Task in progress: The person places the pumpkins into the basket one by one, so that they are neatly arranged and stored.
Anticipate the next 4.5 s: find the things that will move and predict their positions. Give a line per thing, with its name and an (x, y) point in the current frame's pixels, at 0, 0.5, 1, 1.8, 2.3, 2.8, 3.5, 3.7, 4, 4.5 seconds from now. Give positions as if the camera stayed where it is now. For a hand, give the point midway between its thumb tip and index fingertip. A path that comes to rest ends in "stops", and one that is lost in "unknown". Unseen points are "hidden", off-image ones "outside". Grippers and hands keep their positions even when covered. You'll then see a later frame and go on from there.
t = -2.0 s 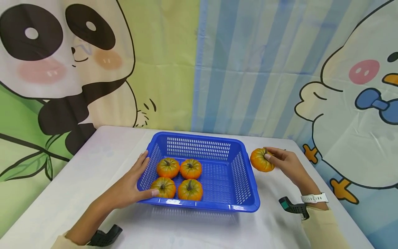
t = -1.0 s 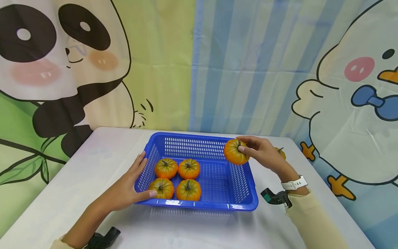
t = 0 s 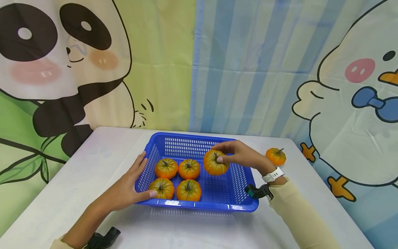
small orange pumpkin: (216, 163) (213, 170) (213, 182) (214, 193) stops
right hand: (213, 156) (209, 164) (207, 177) (210, 185) (210, 188) (211, 181) (217, 161) (220, 159) (226, 157) (239, 151)

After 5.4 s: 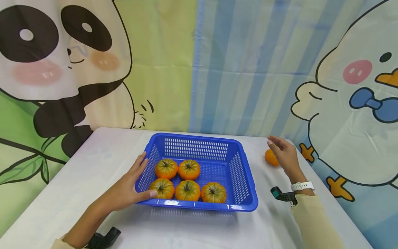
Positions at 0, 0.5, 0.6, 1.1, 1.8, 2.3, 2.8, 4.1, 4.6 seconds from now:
small orange pumpkin: (274, 157) (274, 157) (274, 157) (274, 157) (273, 157) (271, 158) (263, 155) (246, 142) (232, 145)
right hand: (268, 139) (289, 141) (291, 144) (286, 150) (279, 153) (276, 153) (267, 149) (247, 137) (232, 139)

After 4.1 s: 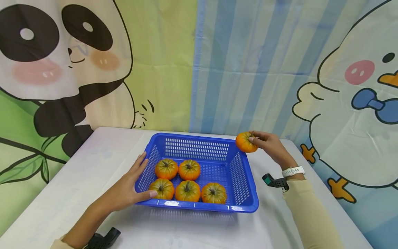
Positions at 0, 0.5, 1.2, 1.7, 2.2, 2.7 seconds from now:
small orange pumpkin: (247, 142) (232, 145) (216, 156) (213, 166) (213, 169) (214, 172)
right hand: (248, 137) (233, 140) (214, 151) (209, 161) (209, 165) (210, 166)

